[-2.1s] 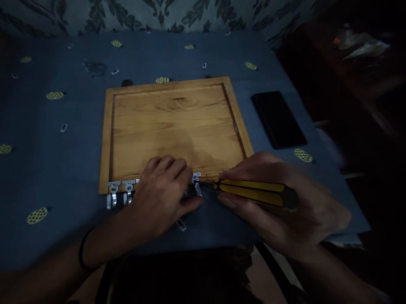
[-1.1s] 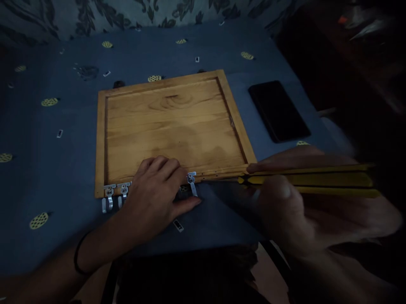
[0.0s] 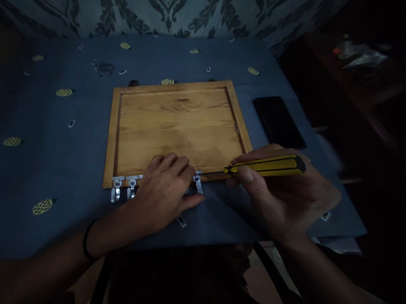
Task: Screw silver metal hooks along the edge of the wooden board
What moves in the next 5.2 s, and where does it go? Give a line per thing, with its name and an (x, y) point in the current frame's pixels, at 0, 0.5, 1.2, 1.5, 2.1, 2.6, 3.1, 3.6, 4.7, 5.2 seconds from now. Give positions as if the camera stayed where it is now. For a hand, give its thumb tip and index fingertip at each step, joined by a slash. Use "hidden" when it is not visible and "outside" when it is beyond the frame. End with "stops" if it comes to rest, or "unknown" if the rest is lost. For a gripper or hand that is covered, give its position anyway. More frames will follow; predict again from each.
yellow and black screwdriver: (251, 169) (252, 174) (240, 177) (243, 175) (237, 176) (239, 174) (291, 172) (245, 170) (250, 167) (241, 164)
right hand: (229, 166)/(235, 162) (233, 169)/(238, 167) (218, 183)/(218, 167) (219, 182)/(221, 170) (206, 177)/(223, 176) (206, 175)/(227, 178) (248, 172)/(245, 173) (226, 172)/(231, 172) (230, 171)/(239, 166) (225, 169)/(235, 166)

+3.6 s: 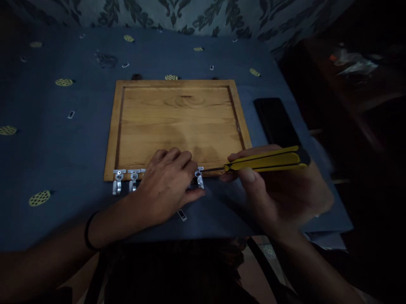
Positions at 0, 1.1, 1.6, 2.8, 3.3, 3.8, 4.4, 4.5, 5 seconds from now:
yellow and black screwdriver: (251, 163) (255, 161) (245, 159) (284, 152) (269, 164) (278, 165) (259, 163) (255, 163) (244, 162)
right hand: (231, 165)/(236, 165) (235, 164)/(243, 161) (230, 163)/(238, 161) (279, 153)/(286, 151) (254, 162)/(262, 161) (259, 163)/(273, 161) (238, 165)/(248, 159) (235, 164)/(244, 160) (224, 166)/(236, 151)

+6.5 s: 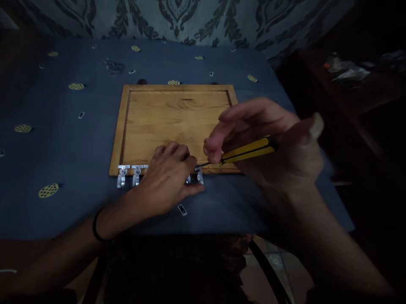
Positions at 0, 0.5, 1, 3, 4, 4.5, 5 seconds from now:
yellow and black screwdriver: (236, 155) (232, 152) (227, 154) (242, 152) (226, 143) (226, 144) (231, 140)
left hand: (202, 186)/(193, 169) (202, 186)/(195, 168) (202, 187)/(192, 170) (250, 157)/(254, 154) (243, 137)/(243, 145) (241, 136)/(241, 147) (249, 143)/(242, 145)

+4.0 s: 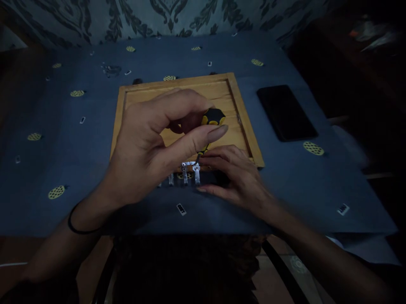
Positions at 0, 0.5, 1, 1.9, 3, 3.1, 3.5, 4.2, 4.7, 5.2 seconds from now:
yellow and black screwdriver: (208, 135) (208, 136) (215, 131) (209, 125) (191, 147) (192, 148) (196, 143) (199, 145) (221, 149) (209, 153)
left hand: (225, 127)/(226, 136) (223, 125)/(226, 138) (235, 133)/(226, 136) (280, 72)/(234, 136) (225, 28)/(166, 117) (221, 50)/(176, 123) (246, 72)/(191, 136) (277, 76)/(198, 141) unknown

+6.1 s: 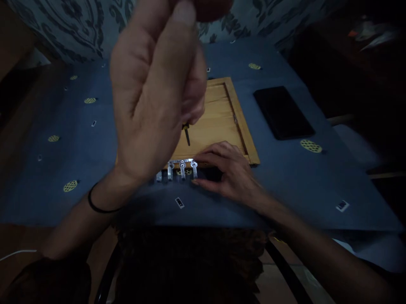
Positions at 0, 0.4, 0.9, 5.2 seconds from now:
yellow and black screwdriver: (185, 126) (183, 148) (180, 145) (189, 117)
right hand: (191, 180)/(192, 160) (191, 181)/(192, 159) (203, 169)/(203, 147) unknown

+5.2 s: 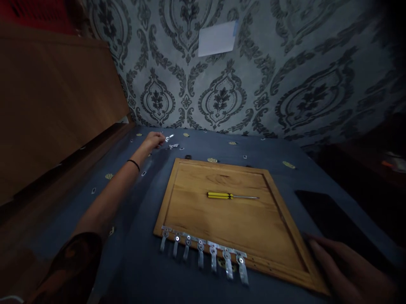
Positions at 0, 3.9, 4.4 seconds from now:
left hand: (169, 137)/(167, 137) (174, 275)/(182, 260) (168, 276)/(174, 273)

